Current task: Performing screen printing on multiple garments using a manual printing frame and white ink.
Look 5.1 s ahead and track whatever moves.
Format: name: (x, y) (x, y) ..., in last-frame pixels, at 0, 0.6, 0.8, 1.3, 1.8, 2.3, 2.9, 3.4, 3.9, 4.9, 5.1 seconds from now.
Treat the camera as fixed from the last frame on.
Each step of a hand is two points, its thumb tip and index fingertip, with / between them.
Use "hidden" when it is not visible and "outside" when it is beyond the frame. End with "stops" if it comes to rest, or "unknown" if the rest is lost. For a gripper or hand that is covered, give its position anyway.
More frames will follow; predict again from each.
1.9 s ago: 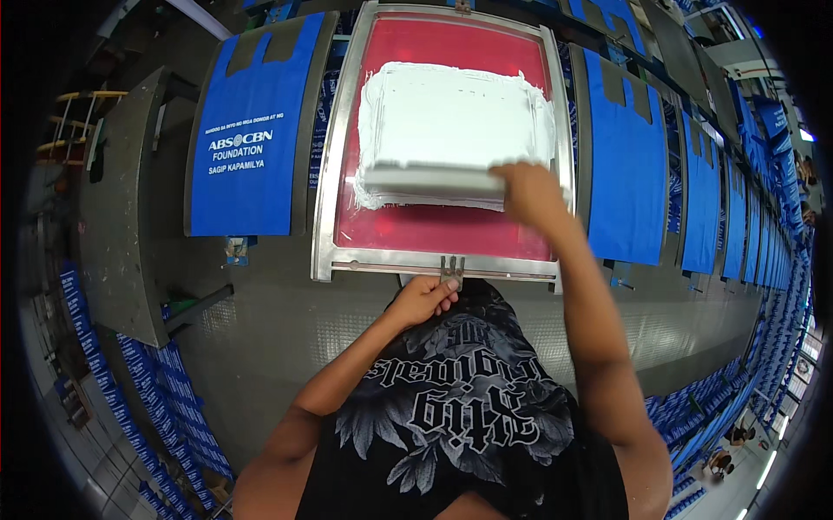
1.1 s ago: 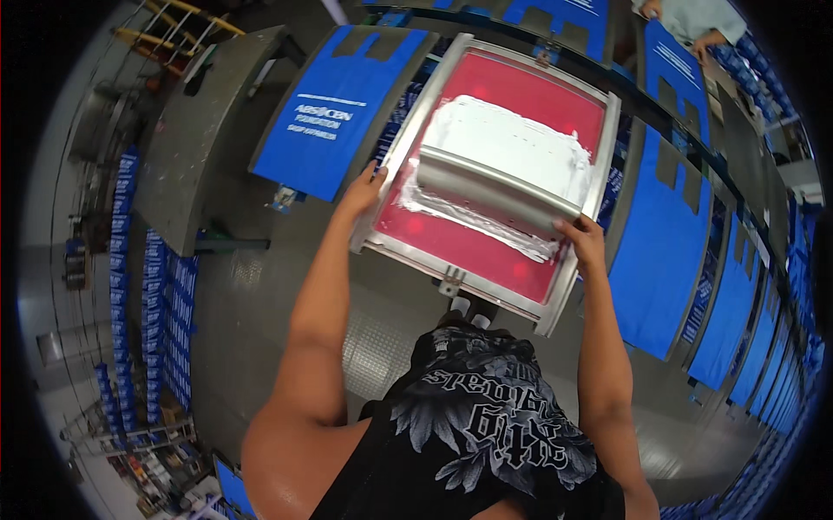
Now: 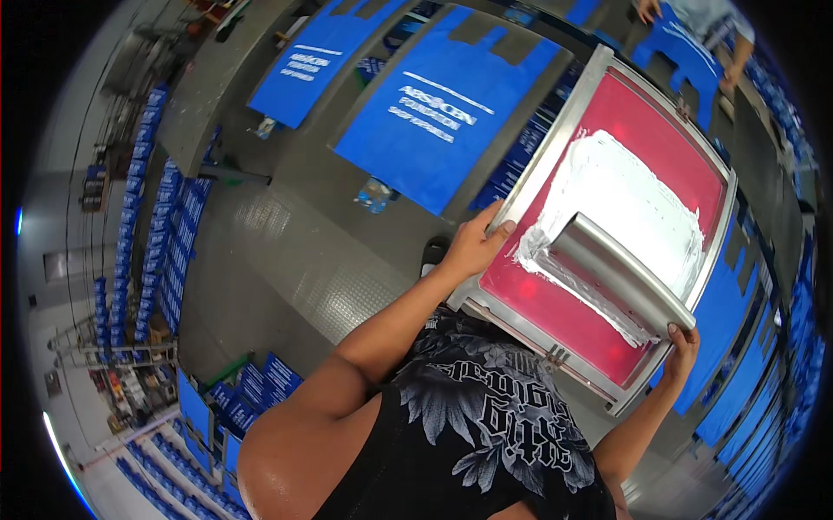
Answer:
metal screen printing frame with red mesh: (614, 231) (612, 218) (620, 214) (601, 177) (585, 162) (579, 162) (581, 166) (588, 161) stops
metal squeegee: (621, 273) (623, 282) (631, 284) (597, 230) (578, 189) (579, 179) (571, 199) (566, 210) (546, 223) (616, 132) (551, 220)
left hand: (513, 224)/(501, 202) (488, 229)/(474, 205) (494, 230)/(480, 206) (458, 161)/(451, 143) (437, 109)/(435, 103) (456, 107)/(452, 104) (455, 121)/(449, 116) (494, 155)/(516, 143) (468, 177)/(495, 160) (566, 99)/(564, 86) (491, 167)/(510, 156)
right hand: (673, 328)/(678, 313) (675, 342)/(683, 323) (683, 344)/(691, 327) (657, 299)/(662, 283) (640, 257)/(644, 248) (637, 244)/(643, 236) (630, 256)/(636, 245) (622, 282)/(621, 262) (610, 290)/(613, 262) (665, 201)/(661, 181) (612, 286)/(611, 257)

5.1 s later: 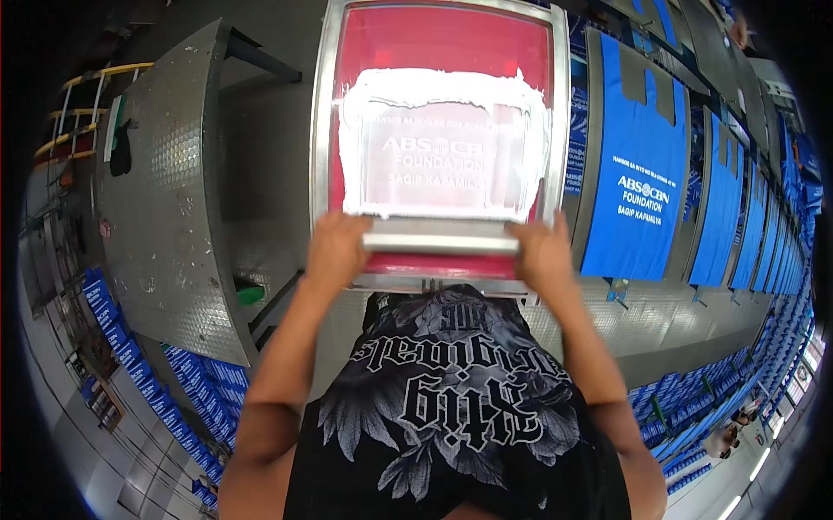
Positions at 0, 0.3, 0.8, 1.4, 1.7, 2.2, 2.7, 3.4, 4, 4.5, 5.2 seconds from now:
metal screen printing frame with red mesh: (439, 143) (439, 143) (439, 143) (443, 151) (441, 152) (460, 157) (501, 171) (685, 251) (658, 216) (565, 187) (558, 164)
metal squeegee: (440, 237) (449, 107) (444, 47) (442, 99) (437, 260) (438, 209) (495, 212) (679, 268) (657, 244) (566, 208) (561, 174)
left hand: (367, 232)/(373, 214) (382, 120)/(373, 101) (378, 194)/(360, 186) (446, 306)/(445, 322) (445, 300)/(441, 317) (367, 255)/(356, 254) (314, 228)/(315, 212) (635, 256)/(623, 230) (598, 239)/(579, 222) (477, 226)/(460, 222) (469, 184)/(449, 181)
right hand: (526, 243)/(512, 218) (534, 128)/(518, 110) (536, 72)/(522, 47) (509, 115)/(486, 87) (491, 270)/(478, 251) (521, 228)/(523, 205) (577, 233)/(575, 213) (708, 310)/(710, 297) (693, 279)/(696, 266) (623, 223)/(621, 211) (621, 194)/(619, 183)

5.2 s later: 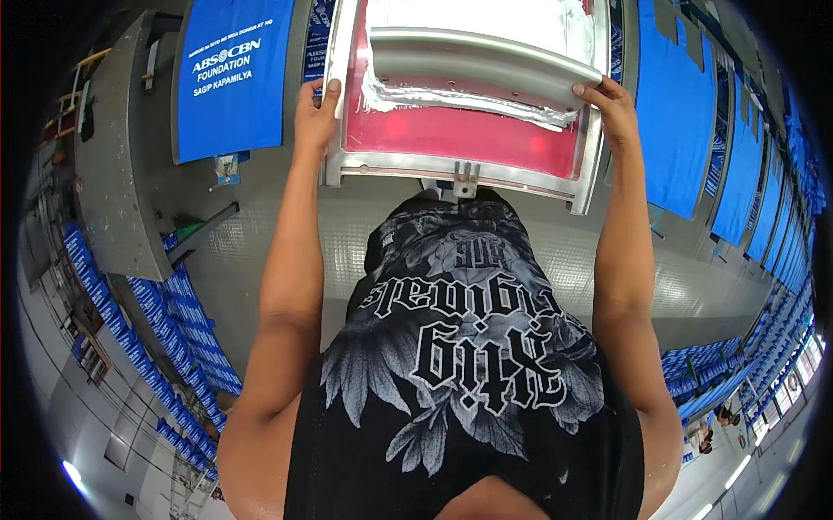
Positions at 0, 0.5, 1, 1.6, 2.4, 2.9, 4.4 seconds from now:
metal squeegee: (484, 62) (484, 72) (486, 105) (484, 61) (482, 99) (484, 27) outside
left hand: (340, 80)/(329, 84) (341, 85)/(328, 86) (412, 114)/(400, 84) (401, 74)/(411, 48) (390, 94)/(398, 76) (411, 36)/(403, 17) (448, 186)/(425, 193)
right hand: (578, 89)/(577, 77) (580, 98)/(580, 86) (580, 139)/(574, 115) (568, 97)/(557, 73) (572, 118)/(556, 100) (581, 63)/(562, 43) outside

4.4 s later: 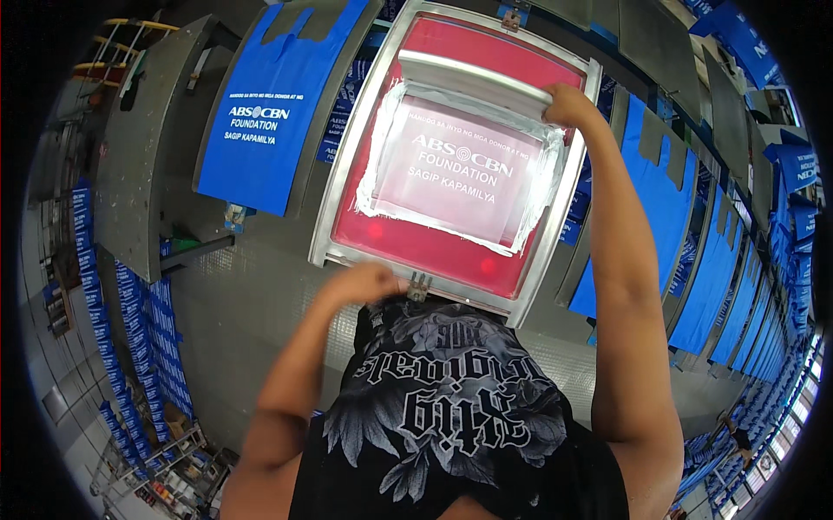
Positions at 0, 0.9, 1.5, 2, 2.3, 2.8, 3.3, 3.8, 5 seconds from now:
metal screen printing frame with red mesh: (458, 161) (458, 159) (461, 157) (622, 240) (628, 239) stops
metal squeegee: (476, 84) (437, 220) (455, 180) (624, 267) (630, 257) (629, 253) (620, 289) (645, 217) (655, 203)
left hand: (405, 287)/(388, 288) (421, 289)/(413, 306) (318, 175)/(313, 168) (524, 247)/(510, 228) (549, 251)/(533, 235) (555, 246)/(537, 228) (589, 267)/(583, 241) (607, 213)/(618, 197) (626, 203)/(620, 185)
right hand: (549, 116)/(541, 93) (499, 255)/(496, 230) (523, 209)/(526, 198) (664, 303)/(666, 291) (671, 286)/(672, 273) (670, 282)/(669, 269) (663, 310)/(664, 299) (671, 245)/(670, 234) (681, 239)/(676, 222)

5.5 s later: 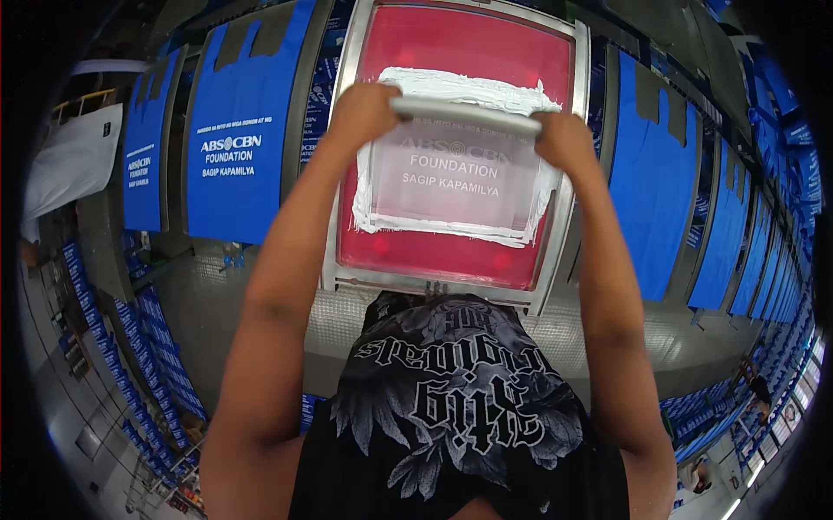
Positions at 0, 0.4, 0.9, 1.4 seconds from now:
metal squeegee: (463, 118) (471, 68) (458, 87) (448, 170)
left hand: (405, 123)/(397, 105) (403, 217)/(385, 212) (446, 308)/(443, 324) (443, 296)/(440, 313)
right hand: (544, 144)/(534, 128) (552, 92)/(541, 68) (526, 108)/(505, 82) (521, 187)/(504, 171)

